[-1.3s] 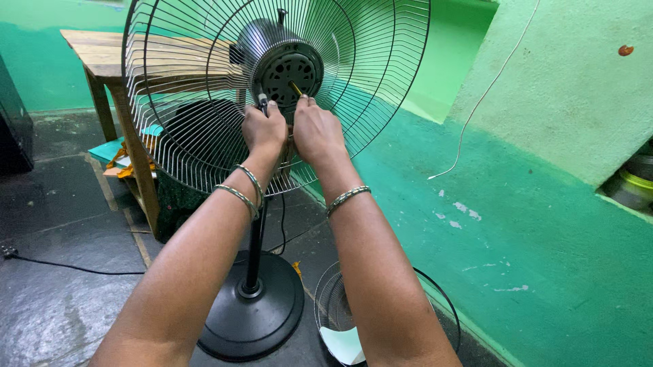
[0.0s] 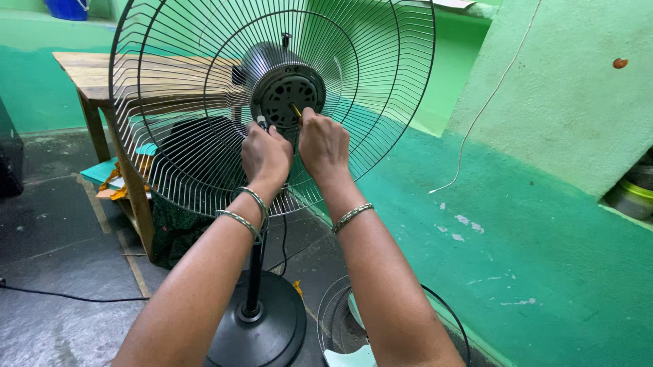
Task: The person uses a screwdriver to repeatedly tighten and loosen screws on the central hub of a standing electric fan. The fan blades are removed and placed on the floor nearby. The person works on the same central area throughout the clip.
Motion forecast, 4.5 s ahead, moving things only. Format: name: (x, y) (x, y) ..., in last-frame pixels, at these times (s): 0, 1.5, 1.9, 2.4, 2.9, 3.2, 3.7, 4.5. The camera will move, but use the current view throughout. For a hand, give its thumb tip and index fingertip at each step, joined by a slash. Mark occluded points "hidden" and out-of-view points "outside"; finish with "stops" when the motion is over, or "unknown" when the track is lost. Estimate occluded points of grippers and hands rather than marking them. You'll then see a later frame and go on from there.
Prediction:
black-handled screwdriver: (263, 124) (262, 132) (266, 126) (265, 128) (255, 124) (262, 134) (339, 127) (308, 86)
left hand: (274, 128)/(260, 133) (270, 132)/(266, 140) (272, 126)/(280, 135) (275, 134)/(261, 127) (257, 137)/(246, 125) (272, 132)/(268, 130) (317, 143)/(305, 111) (287, 161)/(296, 140)
right hand: (304, 121)/(310, 126) (311, 125)/(313, 127) (308, 125)/(312, 131) (303, 126)/(310, 127) (308, 124)/(313, 126) (299, 146)/(308, 123) (339, 145)/(346, 135) (314, 103)/(318, 82)

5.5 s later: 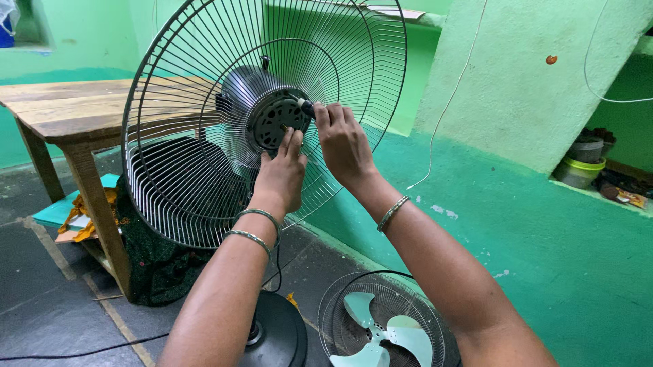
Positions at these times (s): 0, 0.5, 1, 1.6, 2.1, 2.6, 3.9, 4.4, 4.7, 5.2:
black-handled screwdriver: (308, 108) (310, 107) (307, 105) (306, 111) (304, 103) (308, 108) (328, 134) stops
left hand: (289, 186)/(297, 162) (294, 155)/(305, 123) (305, 146)/(320, 124) (298, 156)/(310, 146) (304, 149)/(316, 135) (299, 154)/(312, 135) (303, 153)/(313, 146) (302, 152)/(313, 144) stops
right hand: (324, 126)/(321, 104) (324, 126)/(318, 106) (320, 123)/(317, 108) (306, 108)/(309, 126) (299, 110)/(318, 109) (317, 102)/(320, 134) (330, 144)/(335, 127) (334, 142)/(337, 126) (341, 148)/(338, 126) (340, 148)/(338, 126)

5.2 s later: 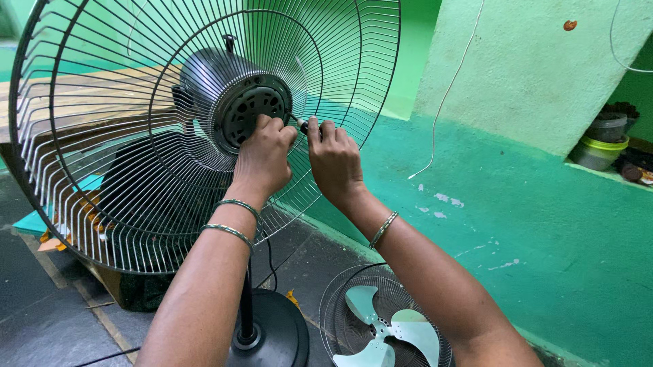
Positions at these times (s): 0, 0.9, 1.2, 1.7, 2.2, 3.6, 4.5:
black-handled screwdriver: (305, 127) (302, 129) (308, 132) (296, 180) (279, 170) (270, 164) (297, 115)
left hand: (278, 152)/(291, 137) (285, 148)/(292, 139) (281, 148)/(287, 148) (262, 145)/(276, 123) (263, 129)/(258, 128) (265, 127)/(263, 124) (261, 136)/(271, 124)
right hand: (321, 144)/(316, 119) (314, 138)/(314, 120) (305, 139)/(314, 135) (296, 191)/(304, 174) (284, 182)/(286, 160) (281, 172)/(274, 157) (298, 126)/(302, 101)

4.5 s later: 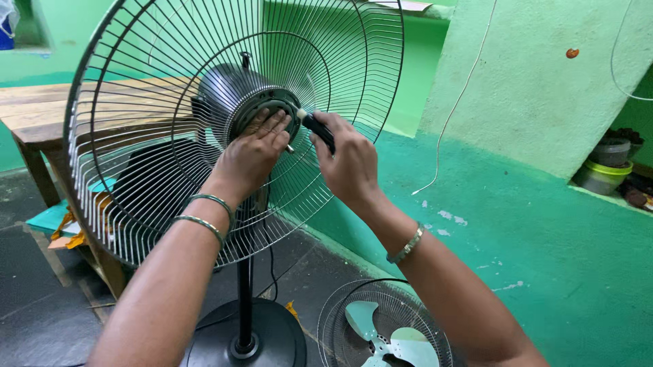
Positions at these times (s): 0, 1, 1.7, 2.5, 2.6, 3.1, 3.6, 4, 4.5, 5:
black-handled screwdriver: (312, 124) (280, 113) (273, 114) (283, 111) (282, 110) (289, 111) (287, 140) (269, 142) (281, 145) (279, 138)
left hand: (276, 143)/(286, 132) (275, 150)/(288, 118) (288, 153)/(291, 124) (279, 159)/(297, 119) (280, 162)/(296, 122) (279, 172)/(291, 119) (286, 166)/(287, 127) (286, 169)/(291, 132) (290, 169)/(292, 131) (291, 173)/(293, 131)
right hand: (312, 135)/(317, 112) (290, 141)/(287, 111) (269, 144)/(281, 119) (299, 140)/(293, 106) (294, 137)/(295, 105) (284, 114)/(290, 116) (283, 152)/(291, 138) (272, 158)/(279, 131) (284, 157)/(291, 135) (285, 160)/(290, 128)

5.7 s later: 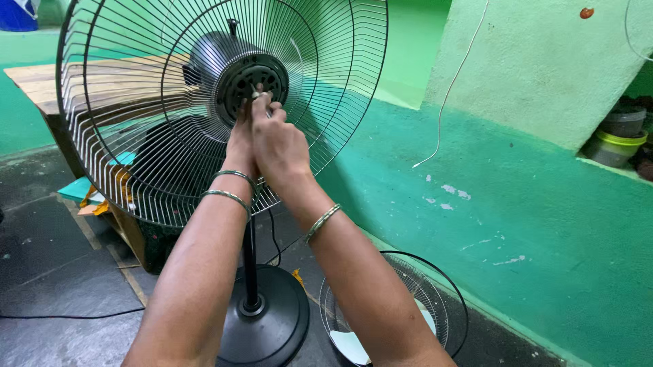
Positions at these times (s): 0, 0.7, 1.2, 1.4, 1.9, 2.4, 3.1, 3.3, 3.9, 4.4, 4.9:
black-handled screwdriver: (261, 100) (298, 115) (300, 111) (298, 127) (292, 113) (278, 129) (282, 126) (276, 117) (289, 116) (288, 102) (282, 62)
left hand: (274, 132)/(278, 103) (258, 149)/(275, 96) (224, 146)/(247, 100) (224, 148)/(247, 102) (221, 160)/(247, 104) (219, 156)/(243, 104) (217, 155)/(242, 104) (213, 150)/(242, 106) (212, 149)/(242, 105) (246, 126)/(266, 85) (264, 140)/(280, 112)
right hand: (265, 125)/(271, 91) (298, 123)/(310, 117) (307, 124)/(312, 105) (306, 132)/(310, 113) (298, 131)/(307, 112) (282, 145)/(291, 122) (279, 135)/(290, 117) (281, 128)/(290, 107) (296, 128)/(306, 112) (293, 114)/(305, 104) (286, 73)/(294, 58)

